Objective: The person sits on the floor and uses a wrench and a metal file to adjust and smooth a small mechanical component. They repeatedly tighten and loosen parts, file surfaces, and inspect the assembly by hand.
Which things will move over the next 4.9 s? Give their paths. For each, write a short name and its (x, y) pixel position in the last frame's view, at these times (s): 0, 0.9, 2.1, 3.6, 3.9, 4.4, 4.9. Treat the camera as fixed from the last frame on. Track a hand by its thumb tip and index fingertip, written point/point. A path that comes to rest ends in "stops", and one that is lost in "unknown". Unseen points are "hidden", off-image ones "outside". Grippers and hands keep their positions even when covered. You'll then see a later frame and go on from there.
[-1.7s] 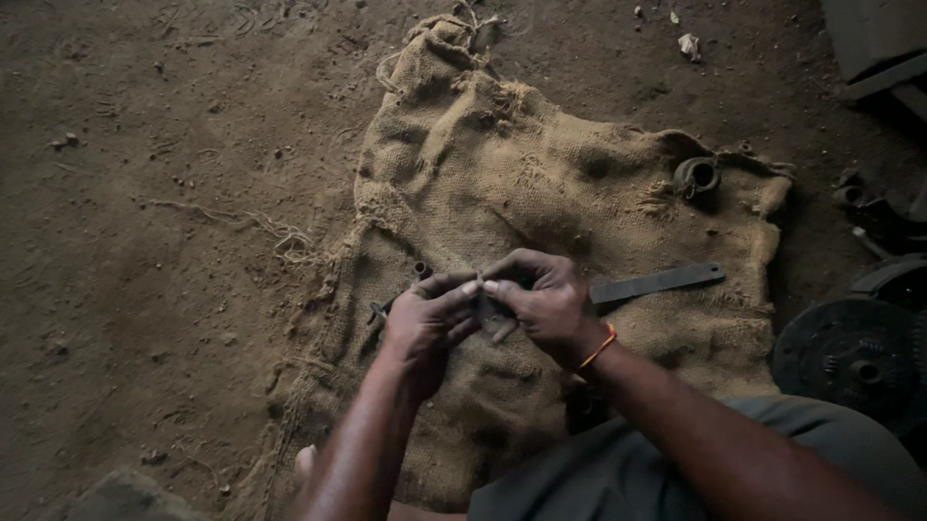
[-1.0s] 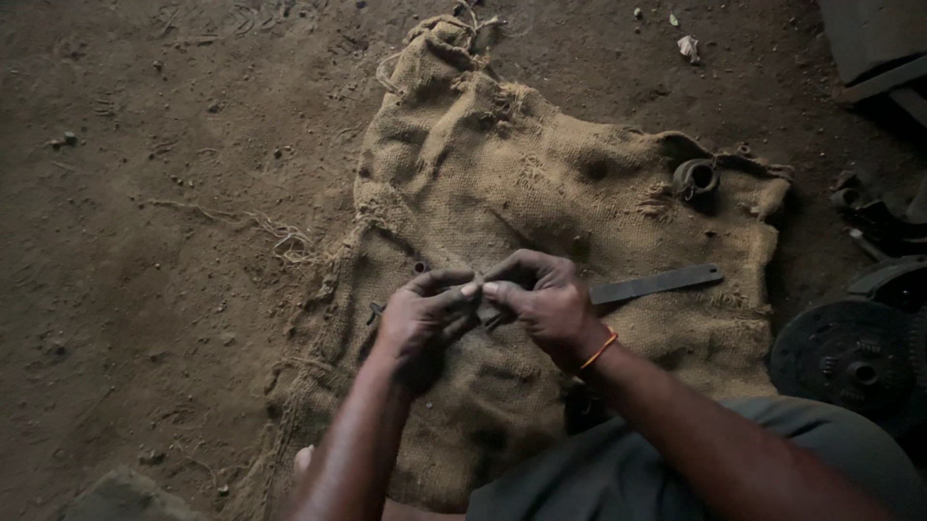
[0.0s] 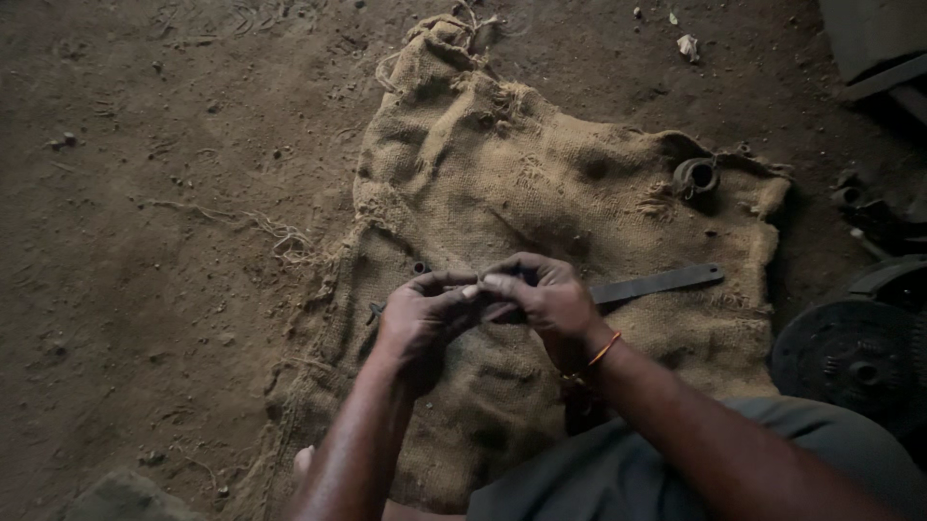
metal lever assembly with ring end and silver joint: (391, 307) hidden (427, 336) (423, 333) (404, 319) (415, 325) (415, 328)
small thin filing tool: (482, 289) (480, 284) (504, 292) (502, 289) (506, 266) (499, 279) (500, 287)
left hand: (471, 290)/(470, 281) (469, 286)/(468, 274) (460, 318)/(466, 278) (465, 317)/(465, 283) (441, 312)/(442, 278) (458, 311)/(453, 273) (463, 326)/(433, 263)
right hand: (494, 285)/(490, 283) (497, 281)/(489, 279) (512, 289)/(508, 283) (503, 284)/(507, 271) (522, 265)/(522, 258) (508, 272)/(509, 267) (509, 280)/(508, 276)

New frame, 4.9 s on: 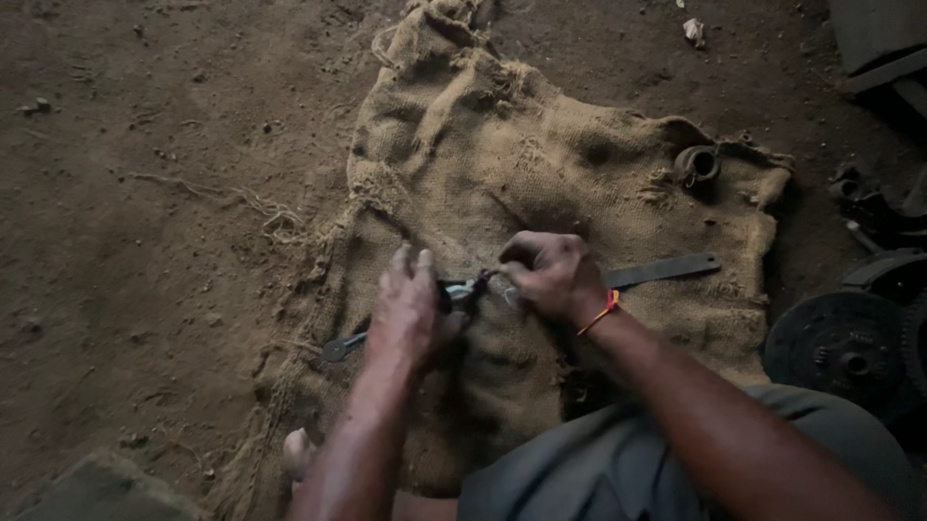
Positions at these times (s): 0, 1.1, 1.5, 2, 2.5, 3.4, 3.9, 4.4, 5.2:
left hand: (456, 311)/(427, 247) (460, 310)/(441, 262) (458, 305)/(438, 259) (457, 307)/(438, 263) (452, 303)/(438, 261) (454, 297)/(437, 255) (449, 299)/(436, 256) (446, 296)/(438, 256) (450, 307)/(432, 257)
right hand: (504, 266)/(504, 261) (497, 260)/(505, 244) (495, 268)/(494, 253) (495, 262)/(503, 251) (488, 270)/(488, 257) (490, 266)/(493, 252) (497, 255)/(503, 244) (508, 242)/(508, 235) (506, 255)/(512, 249)

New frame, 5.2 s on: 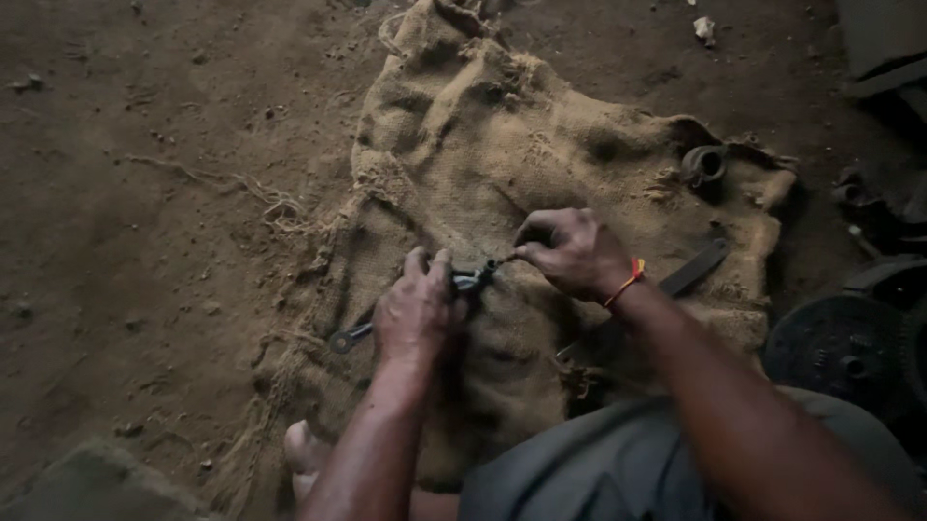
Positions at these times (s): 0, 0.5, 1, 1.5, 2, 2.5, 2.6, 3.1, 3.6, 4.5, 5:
small thin filing tool: (508, 258) (498, 270) (498, 264) (501, 263) (499, 267) (496, 263) (492, 267) (500, 262) (489, 257) (514, 265) (492, 261)
right hand: (519, 252)/(525, 247) (506, 264)/(507, 253) (500, 261)/(501, 251) (494, 257)/(499, 248) (497, 257)/(499, 246) (498, 262)/(500, 250) (496, 268)/(500, 255) (501, 260)/(509, 249) (505, 257)/(504, 251) (517, 261)/(520, 253) (502, 268)/(508, 253)

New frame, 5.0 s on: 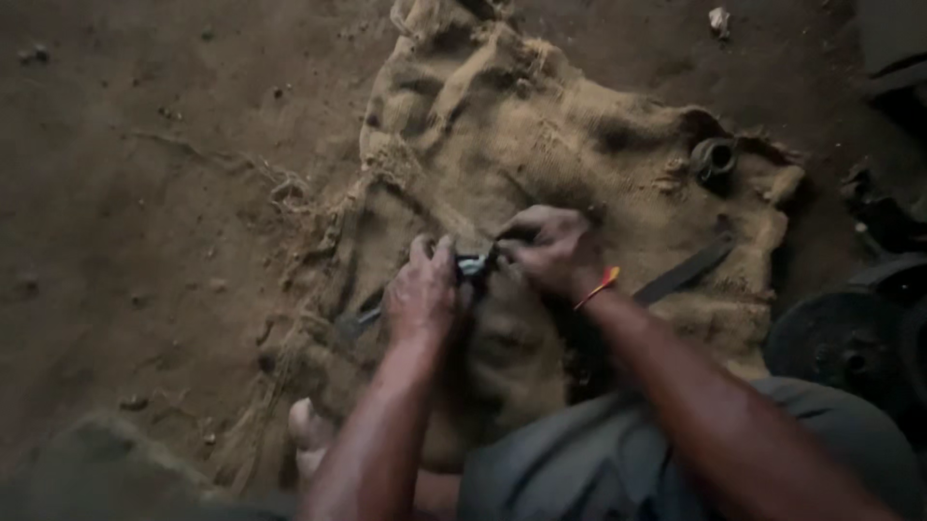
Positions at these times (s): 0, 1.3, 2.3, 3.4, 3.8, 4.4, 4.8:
left hand: (463, 288)/(447, 251) (468, 286)/(454, 243) (456, 283)/(450, 242) (460, 278)/(449, 239) (453, 277)/(446, 239) (457, 273)/(454, 255) (456, 264)/(456, 264)

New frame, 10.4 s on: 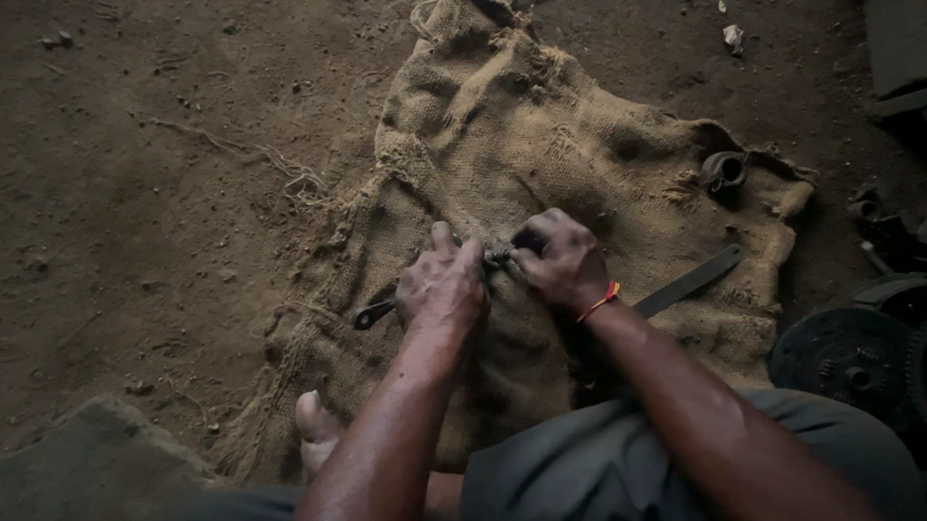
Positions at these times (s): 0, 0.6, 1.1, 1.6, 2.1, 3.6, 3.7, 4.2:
metal lever assembly with ring end and silver joint: (433, 282) (433, 284) (432, 283) (431, 279) (433, 283) (424, 282) (429, 284) (477, 299)
small thin filing tool: (510, 253) (514, 255) (510, 254) (511, 249) (509, 258) (508, 252) (503, 240) (530, 232)
left hand: (471, 265)/(471, 261) (468, 264)/(467, 263) (471, 268)/(472, 260) (471, 261)/(470, 262) (472, 265)/(474, 258) (463, 266)/(464, 236) (475, 274)/(465, 214) (494, 290)/(472, 251)
right hand: (515, 249)/(519, 235) (535, 277)/(512, 243) (522, 253)/(520, 243) (520, 242)/(524, 241) (510, 267)/(518, 250) (507, 252)/(515, 243) (511, 236)/(512, 238) (530, 237)/(525, 233)

